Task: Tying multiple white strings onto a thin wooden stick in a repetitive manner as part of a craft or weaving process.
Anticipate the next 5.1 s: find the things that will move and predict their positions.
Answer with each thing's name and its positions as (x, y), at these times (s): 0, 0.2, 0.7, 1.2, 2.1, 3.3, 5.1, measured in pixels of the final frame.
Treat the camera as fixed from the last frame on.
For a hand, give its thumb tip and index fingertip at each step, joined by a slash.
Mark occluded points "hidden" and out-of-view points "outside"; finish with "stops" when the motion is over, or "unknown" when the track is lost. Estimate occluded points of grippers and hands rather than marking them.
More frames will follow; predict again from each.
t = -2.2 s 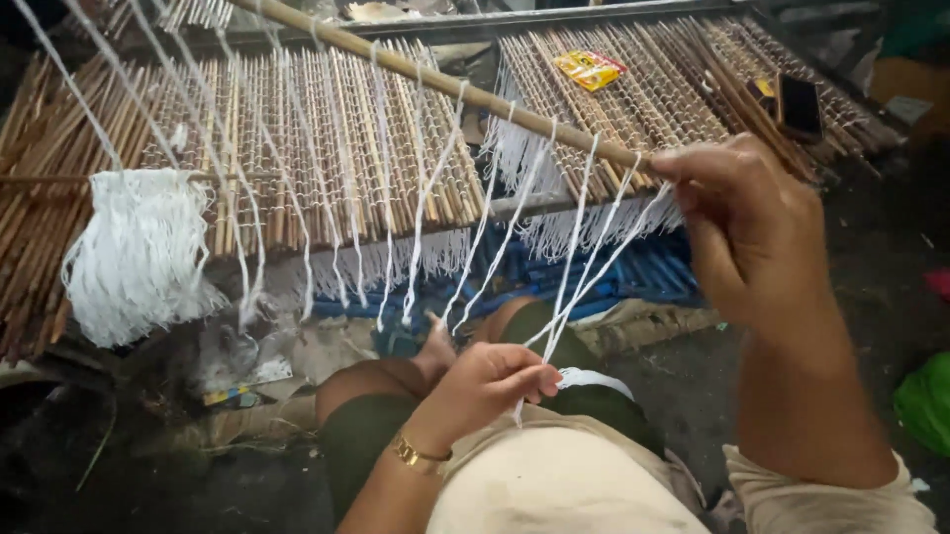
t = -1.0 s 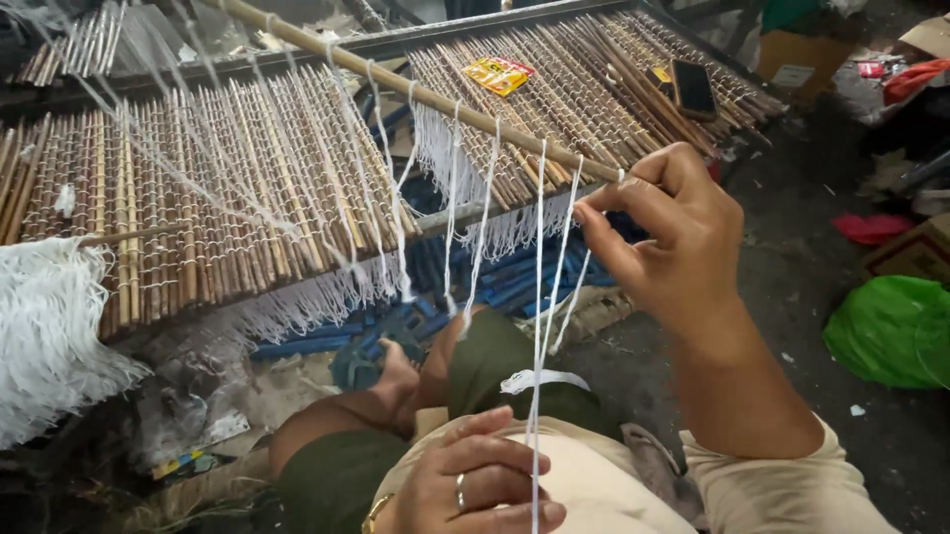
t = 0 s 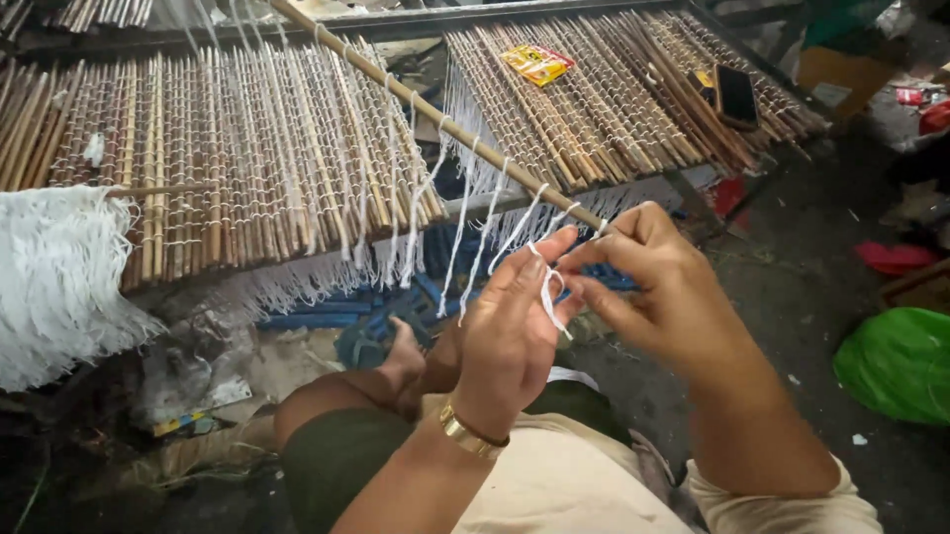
light wooden stick with white strings: (427, 111) (415, 122) (450, 88) (385, 89) (349, 121) (522, 189) (512, 6)
left hand: (534, 263)/(554, 246) (540, 269)/(555, 250) (433, 274)/(445, 278) (487, 389)/(483, 396) (570, 313)/(559, 278) (367, 203)/(373, 156) (439, 421)/(451, 417)
right hand: (578, 283)/(566, 264) (575, 278)/(559, 257) (617, 251)/(615, 235) (682, 236)/(666, 209) (661, 232)/(647, 204) (772, 235)/(752, 217) outside

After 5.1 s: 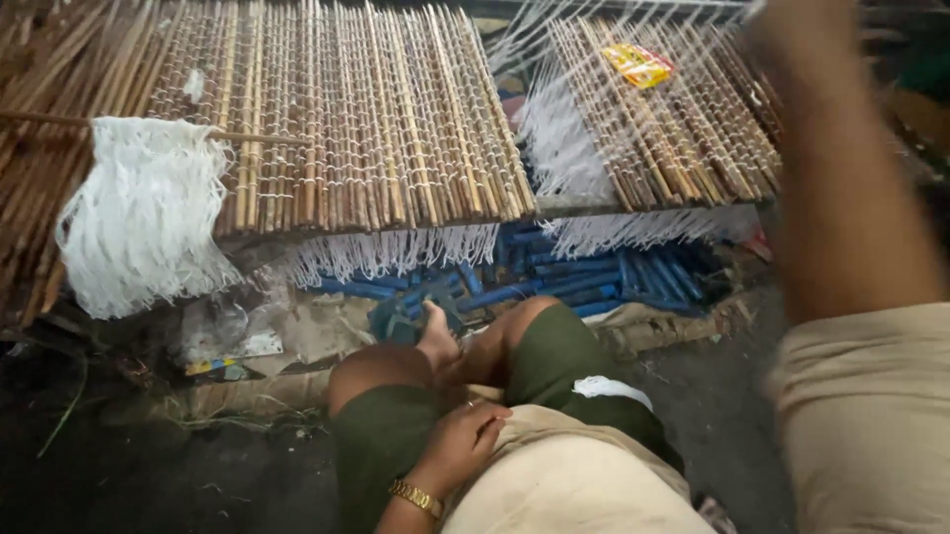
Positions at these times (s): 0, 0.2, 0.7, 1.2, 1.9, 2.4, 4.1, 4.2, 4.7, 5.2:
light wooden stick with white strings: (653, 6) (591, 71) (582, 101) (588, 93) hidden hidden hidden hidden hidden hidden
thin brown wooden stick: hidden hidden hidden hidden (792, 132) (798, 153) hidden hidden (804, 332) (802, 359)
small bundle of white strings: (612, 389) (612, 389) (612, 389) (612, 389) (612, 389) (612, 389) (582, 355) (584, 355) stops
left hand: (501, 419)/(510, 417) (498, 420)/(509, 412) (498, 420)/(507, 413) (496, 417)/(504, 414) (521, 405)/(525, 386) (567, 394)/(575, 369) (555, 351)/(560, 352) (557, 351)/(561, 352) (570, 363)/(577, 368) (576, 364)/(583, 367)
right hand: (775, 13)/outside (659, 144)/(659, 104) (613, 194)/(604, 164) (591, 183)/(591, 182) (797, 197)/(799, 185) (819, 200)/(811, 194) unknown

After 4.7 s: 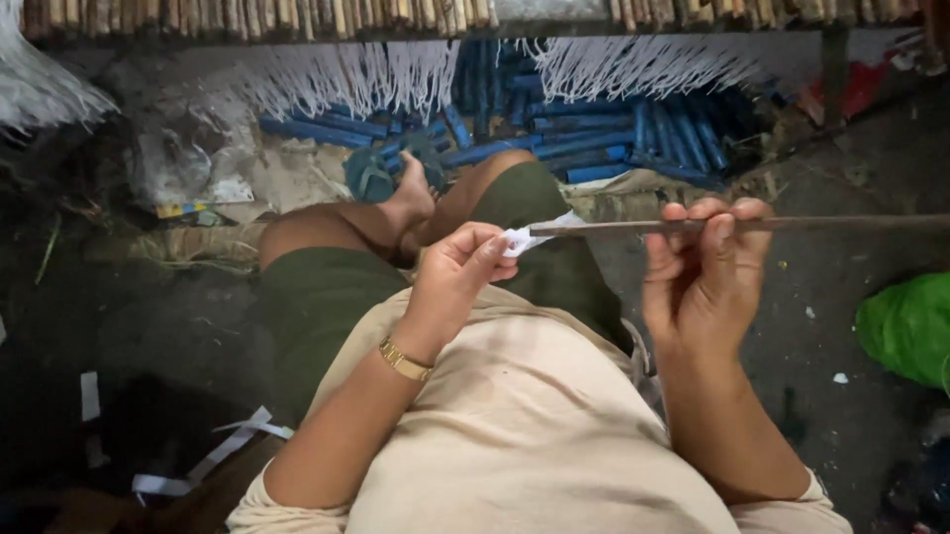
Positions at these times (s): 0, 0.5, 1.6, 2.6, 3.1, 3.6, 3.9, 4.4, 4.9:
thin brown wooden stick: (816, 224) (795, 264) (808, 314) (356, 241) (378, 252) (387, 213) (420, 208) (450, 194) (445, 205)
small bundle of white strings: (537, 233) (536, 233) (538, 227) (186, 256) (486, 274) (510, 237) (524, 242) (530, 243) (531, 259)
left hand: (502, 242)/(514, 247) (501, 244)/(515, 247) (502, 239)/(512, 239) (91, 262)/(164, 225) (318, 231)/(332, 222) (518, 263)/(503, 236) (474, 246)/(491, 238) (451, 247)/(473, 239) (481, 265)/(507, 255)
right hand: (718, 228)/(736, 214) (701, 254)/(726, 245) (688, 288)/(718, 285) (812, 231)/(801, 228) (551, 292)/(552, 267) (572, 225)/(537, 204) (564, 236)/(550, 225) (562, 248)/(571, 239) (551, 251)/(583, 253)

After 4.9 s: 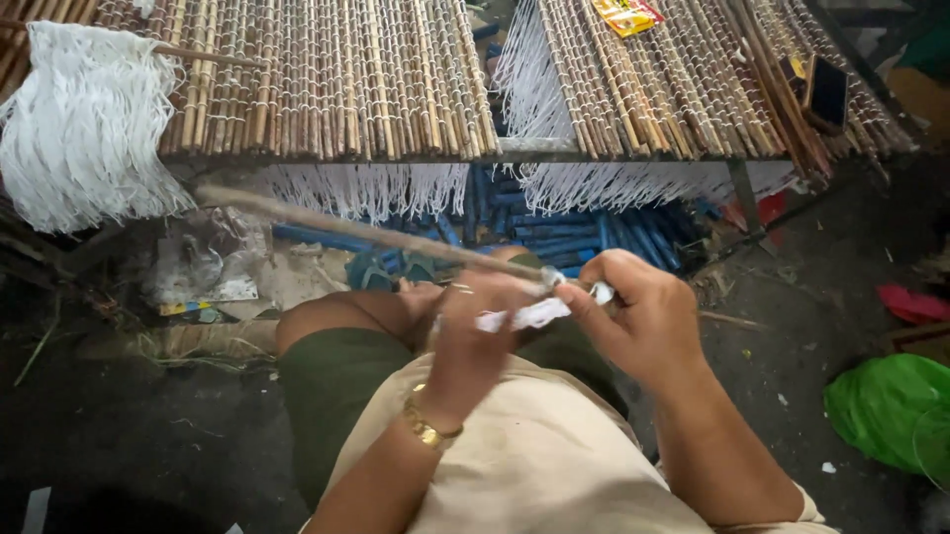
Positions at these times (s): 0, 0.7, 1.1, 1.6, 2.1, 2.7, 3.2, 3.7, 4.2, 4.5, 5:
thin brown wooden stick: (482, 261) (479, 255) (493, 260) (463, 269) (444, 276) (484, 265) (477, 256) (535, 247) (607, 157) (575, 212) (505, 260)
small bundle of white strings: (540, 311) (547, 304) (536, 340) (533, 311) (531, 314) (523, 309) (524, 309) (520, 297) (601, 267) (582, 282) (546, 285)
left hand: (517, 296)/(534, 290) (542, 297)/(547, 297) (491, 285)/(508, 294) (523, 302)/(516, 306) (548, 312)/(528, 319) (477, 281)/(474, 273) (411, 247)/(438, 264) (358, 245)/(368, 228) (413, 275)/(415, 285) (473, 237)/(469, 182) (511, 260)/(531, 242)
right hand: (563, 291)/(585, 293) (571, 294)/(569, 281) (571, 294)/(581, 294) (546, 294)/(557, 291) (573, 279)/(552, 275) (574, 291)/(577, 291) (552, 286)/(554, 281) (584, 268)/(587, 259) (678, 187)/(679, 175) (625, 230)/(627, 221) (567, 278)/(554, 259)

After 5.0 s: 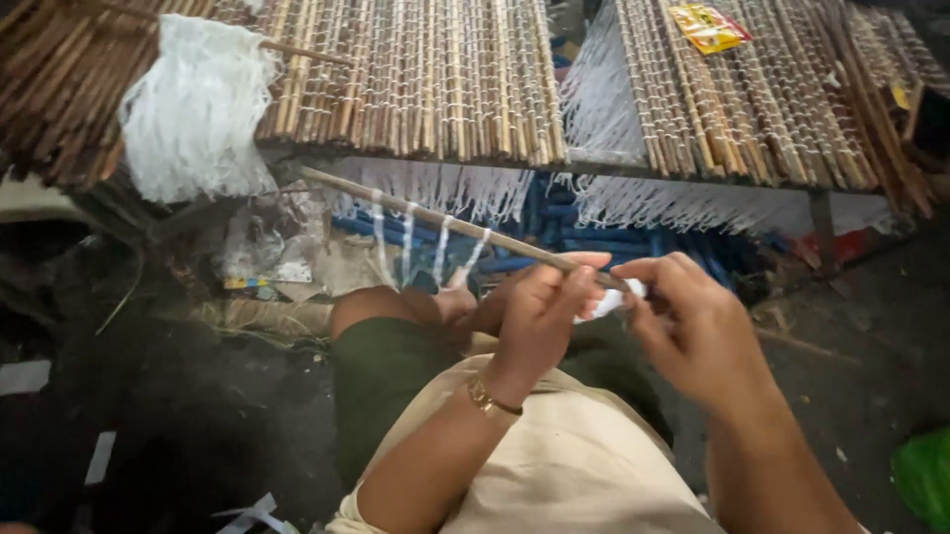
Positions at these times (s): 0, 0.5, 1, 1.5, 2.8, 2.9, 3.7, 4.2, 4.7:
thin brown wooden stick: (572, 268) (472, 238) (481, 227) (447, 217) (459, 199) (457, 198) (455, 210) (501, 231) (489, 217)
small bundle of white strings: (612, 298) (615, 303) (613, 309) (603, 314) (621, 303) (620, 306) (608, 311) (617, 329) (621, 329)
left hand: (579, 269)/(598, 254) (617, 296)/(614, 295) (602, 298)/(606, 293) (565, 285)/(571, 295) (613, 302)/(601, 282) (613, 294)/(612, 287) (605, 288)/(609, 288) (518, 265)/(529, 266) (517, 256)/(499, 260)
right hand: (635, 293)/(623, 273) (651, 295)/(635, 278) (632, 298)/(637, 287) (632, 291)/(644, 290) (645, 281)/(642, 286) (649, 278)/(641, 288) (619, 293)/(638, 291) (641, 286)/(660, 288) (654, 286)/(670, 289)

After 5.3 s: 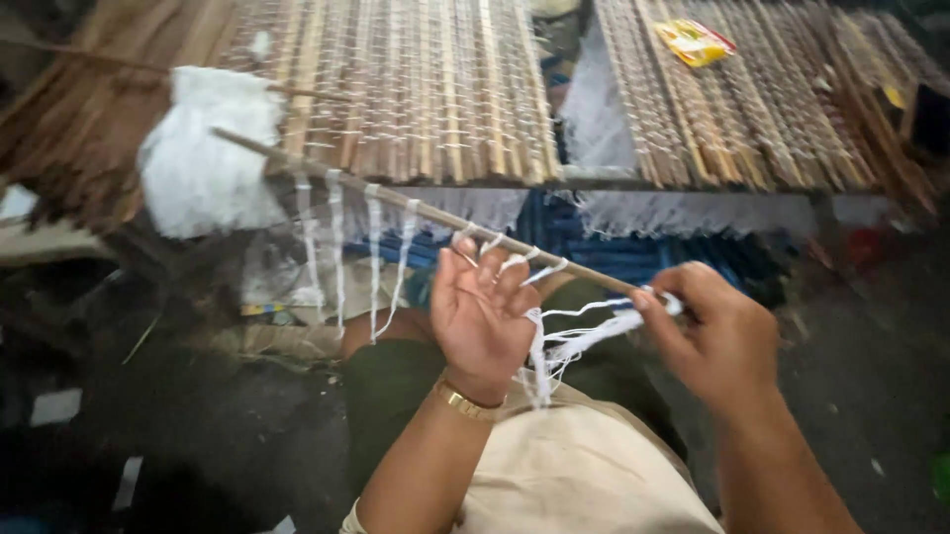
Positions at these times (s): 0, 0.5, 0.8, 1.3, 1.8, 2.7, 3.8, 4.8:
thin brown wooden stick: (497, 240) (549, 187) (569, 153) (576, 214) (454, 227) (416, 192) (425, 218) (413, 201)
small bundle of white strings: (601, 331) (638, 313) (667, 300) (661, 318) (609, 322) (611, 325) (617, 322) (621, 309)
left hand: (448, 253)/(471, 253) (451, 270)/(469, 306) (440, 299)/(455, 303) (478, 215)/(481, 170) (591, 283)/(610, 275) (580, 284)/(573, 291) (617, 305)/(622, 306) (607, 295)/(614, 294)
right hand: (641, 299)/(653, 298) (698, 248)/(716, 249) (732, 224)/(754, 227) (711, 270)/(728, 266) (648, 305)/(645, 293) (657, 296)/(659, 291) (646, 302)/(650, 291) (658, 301)/(655, 305)

